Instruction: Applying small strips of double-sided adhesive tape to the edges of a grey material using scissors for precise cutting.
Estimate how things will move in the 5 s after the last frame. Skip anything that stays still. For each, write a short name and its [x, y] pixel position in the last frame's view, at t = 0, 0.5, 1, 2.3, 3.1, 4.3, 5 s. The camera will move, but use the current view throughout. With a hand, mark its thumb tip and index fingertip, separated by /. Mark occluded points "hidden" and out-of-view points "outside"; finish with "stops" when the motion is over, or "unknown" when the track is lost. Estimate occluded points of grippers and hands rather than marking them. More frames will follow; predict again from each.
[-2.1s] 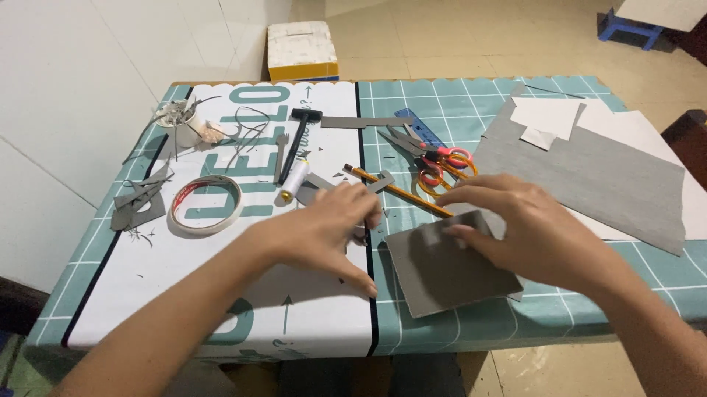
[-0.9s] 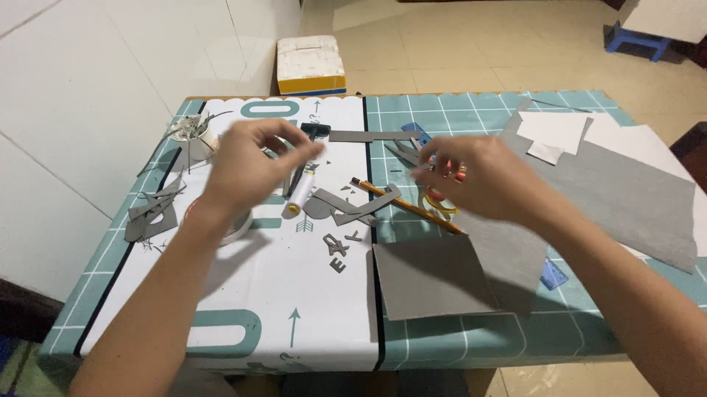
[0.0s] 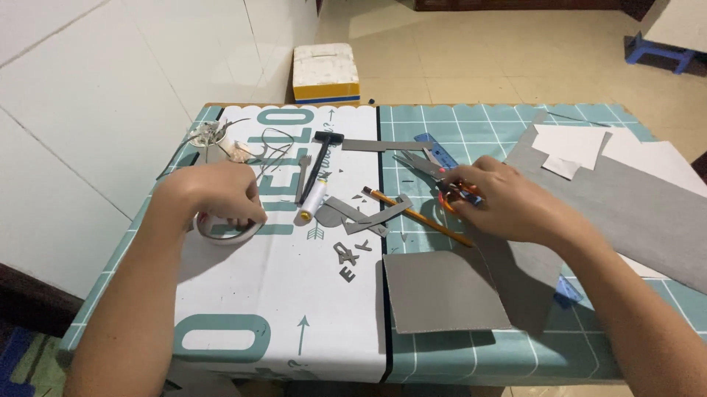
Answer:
double-sided tape roll: [229, 219] [308, 159] [336, 183] [397, 192] [399, 189] [401, 196] [320, 171]
orange-handled scissors: [442, 183] [439, 185] [437, 185] [438, 160] [432, 157] [426, 164] [431, 177]
red-handled scissors: [440, 173] [442, 177] [440, 178] [429, 162] stops
left hand: [262, 223]/[249, 221] [321, 151]/[317, 163] [334, 149]/[313, 181] [374, 205]/[381, 196] [377, 197]/[391, 193] [387, 231]/[399, 169] [350, 191]/[346, 149]
right hand: [456, 203]/[448, 183] [466, 205]/[460, 166] [463, 216]/[470, 175] [437, 194]/[439, 158] [429, 188]/[434, 158] [421, 193]/[421, 177] [452, 207]/[434, 173]

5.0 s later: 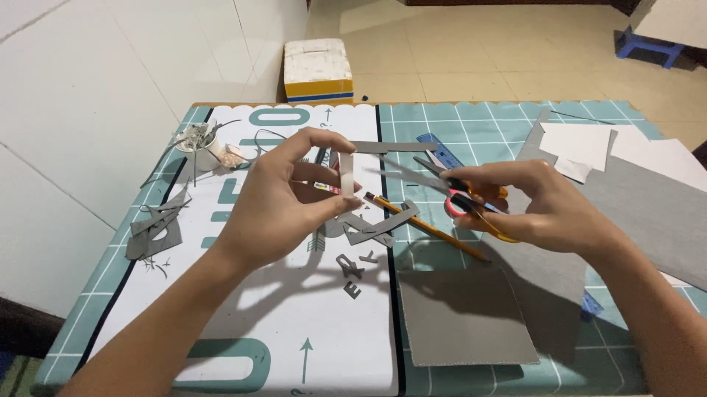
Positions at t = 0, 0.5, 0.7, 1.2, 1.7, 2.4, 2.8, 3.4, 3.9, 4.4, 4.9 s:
double-sided tape roll: [327, 185] [337, 194] [337, 196] [341, 194] [285, 195] [253, 248] stops
orange-handled scissors: [453, 191] [434, 206] [435, 207] [434, 209] [444, 182] [432, 194] [420, 203] [406, 213] [406, 210] [408, 210] [412, 208]
left hand: [357, 203]/[352, 157] [361, 224]/[369, 183] [366, 227]/[372, 188] [364, 228]/[372, 182] [303, 207]/[317, 120] [335, 167]/[339, 162] [338, 157]/[341, 146] [340, 172]/[307, 118] [342, 173]/[311, 126] [340, 173]/[313, 130] [345, 173]/[317, 139]
right hand: [466, 217]/[444, 179] [460, 226]/[428, 196] [459, 224]/[428, 198] [459, 225]/[429, 199] [452, 213]/[440, 172] [441, 220]/[426, 188] [423, 231]/[411, 194] [404, 244]/[392, 204] [406, 246]/[392, 203] [408, 243]/[394, 202] [414, 241]/[402, 205]

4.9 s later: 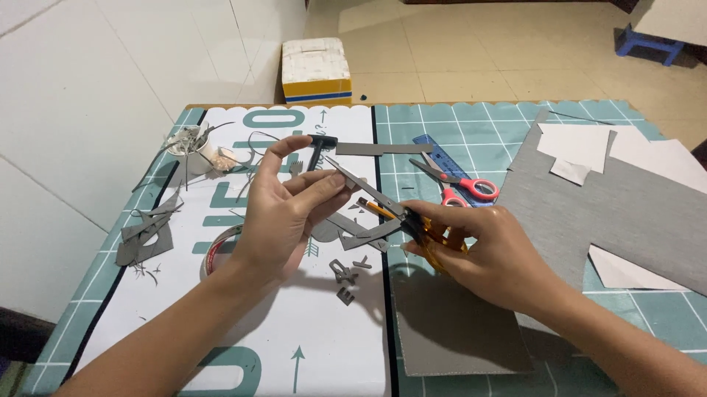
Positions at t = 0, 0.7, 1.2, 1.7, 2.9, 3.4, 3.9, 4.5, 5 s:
orange-handled scissors: [405, 216] [405, 213] [429, 209] [447, 211] [426, 213] stops
small grey cut-out letter: [346, 276] [346, 276] [346, 276] [344, 275] [402, 251] [415, 234] [398, 227] stops
small white tape strip: [340, 173] [344, 189] [348, 209] hidden hidden [412, 234] [396, 224] [401, 224] [402, 224]
small white tape strip: hidden [318, 125] [330, 158] [401, 216] [418, 357] [386, 259] [365, 192] [370, 194] [371, 193]
left hand: [337, 179]/[310, 144] [346, 187]/[339, 182] [346, 212]/[343, 208] [337, 272]/[396, 216] [405, 352]/[372, 285] [403, 244]/[409, 229] [392, 221]/[395, 221] [396, 227]/[397, 220] [397, 231]/[399, 219]
right hand: [409, 248]/[397, 211] [433, 223]/[410, 198] [455, 227]/[440, 177] [477, 229]/[469, 220] [409, 257]/[407, 269] [420, 227]/[415, 249] [409, 232]/[392, 234] stops

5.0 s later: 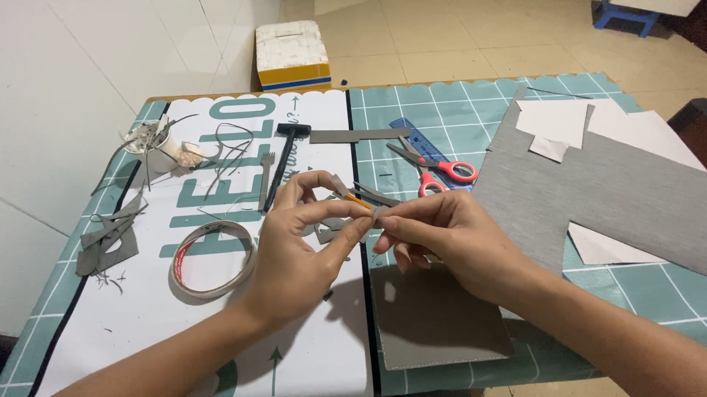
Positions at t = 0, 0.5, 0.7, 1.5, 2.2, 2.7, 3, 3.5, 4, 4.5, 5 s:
small grey cut-out letter: [376, 217] [375, 220] [377, 220] [376, 231] [379, 228] [373, 228] [374, 221] [375, 222] [369, 228] stops
small white tape strip: [339, 184] [342, 184] [343, 186] [348, 194] [347, 192] [341, 192] [330, 183] [353, 198] [350, 200] [352, 202] [356, 202]
left hand: [369, 223]/[371, 210] [370, 226]/[372, 196] [372, 225]/[377, 214] [371, 224]/[374, 227] [366, 219]/[370, 219] [364, 222]/[363, 223] [366, 222]/[356, 212] [370, 232]/[377, 227] [364, 231]/[373, 230] [360, 236]/[372, 243] [365, 232]/[377, 238]
right hand: [384, 223]/[367, 227] [384, 227]/[369, 235] [381, 231]/[367, 238] [381, 240]/[369, 252] [377, 244]/[382, 257] [381, 231]/[366, 242] [385, 226]/[368, 234] [384, 226]/[370, 236] [380, 234]/[366, 237] [383, 239]/[370, 246] [382, 236]/[371, 249]

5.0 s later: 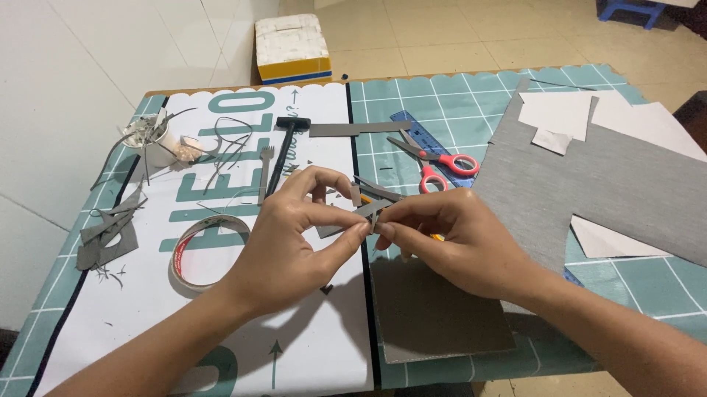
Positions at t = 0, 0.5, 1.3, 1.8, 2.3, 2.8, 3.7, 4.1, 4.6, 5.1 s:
small white tape strip: [356, 194] [356, 196] [349, 187] hidden hidden hidden hidden hidden [344, 172] [343, 182]
left hand: [365, 225]/[377, 230] [365, 228]/[375, 236] [374, 233]/[374, 219] [370, 219]/[369, 222] [372, 219]/[373, 222] [370, 220]/[372, 220] [369, 216]/[370, 218] [369, 214]/[368, 217] [368, 220]/[375, 206] [361, 218]/[363, 214]
right hand: [382, 228]/[371, 241] [381, 230]/[369, 242] [382, 232]/[373, 246] [378, 229]/[370, 249] [382, 227]/[361, 233] [380, 226]/[364, 233] [377, 224]/[364, 235] [380, 224]/[370, 236] [384, 217]/[372, 223] [382, 227]/[369, 232]

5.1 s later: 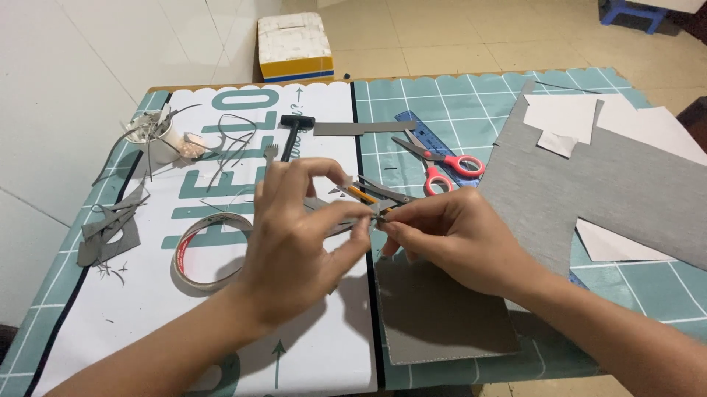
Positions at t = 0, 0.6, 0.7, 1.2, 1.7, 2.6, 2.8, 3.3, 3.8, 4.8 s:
small grey cut-out letter: [379, 218] [382, 218] [381, 217] [390, 223] [392, 220] [376, 219] [377, 222] [388, 236] [387, 233] [395, 215]
small white tape strip: [349, 182] [340, 167] [338, 164] [356, 171] [354, 177] [353, 187] [357, 187] [366, 195] [365, 195] [346, 173]
left hand: [367, 219]/[369, 215] [350, 201]/[348, 185] [365, 211]/[367, 189] [375, 229]/[380, 205] [383, 253]/[383, 205] [365, 214]/[363, 221] [371, 222]/[374, 219] [373, 245]/[381, 239] [377, 249]/[378, 233] [363, 218]/[371, 190]
right hand: [388, 229]/[374, 233] [384, 228]/[383, 248] [386, 229]/[382, 249] [396, 223]/[389, 237] [403, 224]/[399, 235] [387, 215]/[369, 233] [385, 220]/[373, 247] [392, 228]/[388, 253] [391, 224]/[395, 254] [401, 207]/[392, 233]

